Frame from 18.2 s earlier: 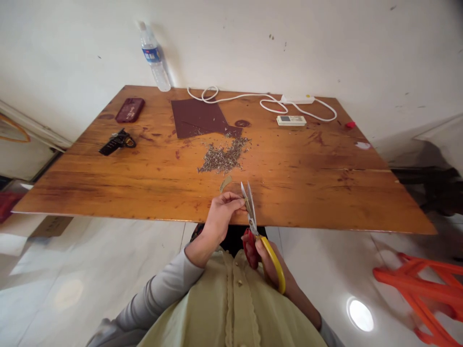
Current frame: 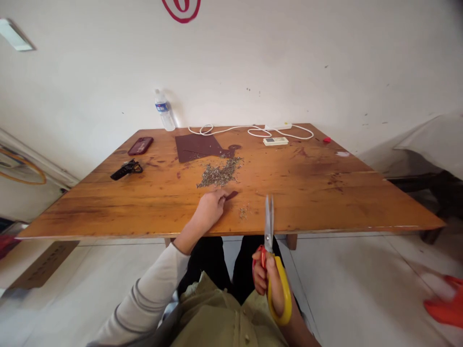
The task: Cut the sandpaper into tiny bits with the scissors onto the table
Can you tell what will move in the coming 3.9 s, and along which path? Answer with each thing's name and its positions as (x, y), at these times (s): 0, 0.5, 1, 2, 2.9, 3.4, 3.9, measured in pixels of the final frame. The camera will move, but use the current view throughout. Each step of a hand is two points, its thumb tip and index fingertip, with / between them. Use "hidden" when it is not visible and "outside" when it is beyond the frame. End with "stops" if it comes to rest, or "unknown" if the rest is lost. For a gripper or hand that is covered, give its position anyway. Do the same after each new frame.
scissors with red and yellow handles: (269, 246) (277, 245) (280, 245) (252, 248) (251, 242) stops
small maroon sandpaper piece with greenish backing: (231, 196) (246, 220) (258, 218) (235, 197) (239, 205) (234, 201) (235, 202)
left hand: (221, 199)/(230, 200) (232, 215)/(238, 222) (242, 211)/(248, 215) (234, 205)/(231, 206) (240, 214)/(237, 217) (237, 209)/(231, 209) (238, 210)/(232, 212)
right hand: (266, 253)/(253, 259) (273, 249)/(258, 256) (275, 247)/(259, 253) (253, 254)/(241, 263) (252, 249)/(237, 256) (254, 247)/(237, 261) (248, 248)/(239, 259)

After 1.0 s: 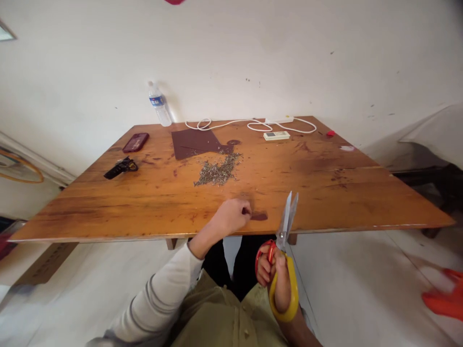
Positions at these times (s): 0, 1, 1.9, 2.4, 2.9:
scissors with red and yellow handles: (281, 246) (251, 249) (250, 242) stops
small maroon sandpaper piece with greenish backing: (258, 217) (233, 196) (238, 205) (232, 201) (234, 202)
left hand: (242, 210)/(247, 214) (232, 205)/(230, 205) (239, 215)/(235, 217) (236, 209)/(230, 209) (237, 211)/(231, 212)
right hand: (276, 249)/(259, 253) (252, 256)/(240, 264) (251, 250)/(237, 256) (253, 249)/(237, 262) (248, 250)/(239, 259)

